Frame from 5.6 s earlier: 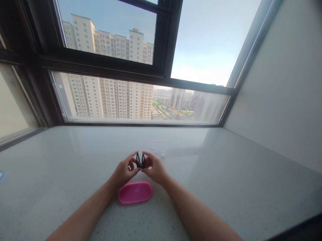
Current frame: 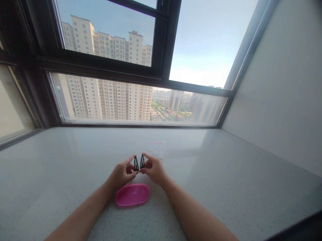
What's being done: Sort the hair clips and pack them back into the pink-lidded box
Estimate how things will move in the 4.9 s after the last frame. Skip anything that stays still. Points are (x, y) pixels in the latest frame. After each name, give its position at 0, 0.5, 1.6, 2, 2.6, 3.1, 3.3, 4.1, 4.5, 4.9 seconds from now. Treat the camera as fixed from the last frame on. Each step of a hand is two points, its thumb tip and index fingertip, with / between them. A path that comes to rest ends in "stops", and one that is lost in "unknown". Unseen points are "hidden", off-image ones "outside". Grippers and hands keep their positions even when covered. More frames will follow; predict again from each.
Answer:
left hand: (137, 172)/(136, 155) (137, 171)/(137, 155) (135, 167)/(136, 152) (134, 165)/(136, 153) (135, 166)/(136, 154) stops
right hand: (139, 172)/(142, 154) (139, 172)/(142, 153) (141, 165)/(141, 158) (142, 163)/(142, 161) (142, 164)/(143, 162) (143, 166)/(144, 155) stops

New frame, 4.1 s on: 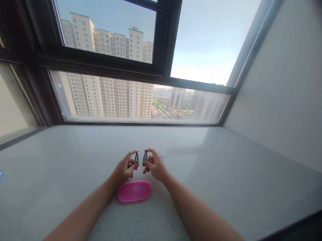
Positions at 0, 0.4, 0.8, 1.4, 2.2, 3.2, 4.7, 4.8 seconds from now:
left hand: (137, 165)/(138, 152) (137, 165)/(138, 149) (138, 165)/(139, 154) (138, 165)/(138, 156) (138, 166)/(141, 164) (140, 165)/(143, 161) stops
right hand: (144, 163)/(146, 152) (144, 163)/(146, 153) (144, 163)/(146, 153) (144, 163)/(145, 155) (143, 164)/(143, 161) (143, 163)/(142, 162) (141, 164)/(142, 167) (142, 163)/(143, 165)

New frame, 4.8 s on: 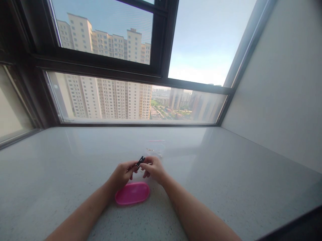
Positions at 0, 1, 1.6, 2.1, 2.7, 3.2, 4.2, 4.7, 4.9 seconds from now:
black snap hair clip: (138, 163) (135, 165) (151, 150) (158, 150) hidden hidden hidden hidden hidden
black snap hair clip: (141, 161) (135, 165) (151, 150) (158, 150) hidden hidden hidden hidden hidden
pink oval lid with handle: (132, 193) (132, 193) (132, 193) (132, 193) (133, 195) (134, 185) (134, 164) (157, 152) (157, 155)
clear plastic box: (155, 149) (155, 149) (155, 149) (155, 149) (156, 151) (155, 161) (158, 161) stops
left hand: (137, 168)/(143, 164) (133, 160)/(134, 161) (132, 161)/(134, 159) (124, 156)/(125, 159) (137, 188)/(135, 186) (136, 173)/(135, 177) (134, 157)/(134, 156) (155, 146)/(154, 148) (155, 149)/(154, 149)
right hand: (140, 164)/(141, 166) (140, 168)/(141, 173) (156, 150)/(155, 155) (161, 147)/(158, 151) (156, 154)/(154, 154) (155, 160)/(156, 163) (162, 156)/(159, 148) (167, 148)/(164, 151) (168, 149)/(166, 153)

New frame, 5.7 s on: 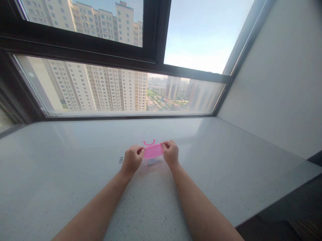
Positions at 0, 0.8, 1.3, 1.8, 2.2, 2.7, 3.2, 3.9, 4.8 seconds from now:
pink oval lid with handle: (153, 151) (153, 150) (152, 152) (153, 151) (153, 150) (153, 147) (149, 148) stops
clear plastic box: (153, 157) (154, 158) (153, 158) (153, 159) (154, 158) (153, 154) (149, 155) (147, 154) (146, 154)
left hand: (144, 149)/(146, 150) (145, 149)/(147, 149) (143, 151)/(146, 149) (142, 150)/(146, 147) (143, 149)/(146, 147) (136, 160)/(137, 152) (137, 175)/(142, 171) (136, 169)/(136, 163) (136, 166)/(132, 155)
right hand: (164, 143)/(162, 146) (164, 143)/(162, 146) (163, 145)/(161, 146) (162, 146)/(160, 147) (161, 145)/(160, 150) (161, 143)/(160, 148) (154, 148)/(155, 150) (153, 146)/(154, 147) (150, 149)/(151, 149)

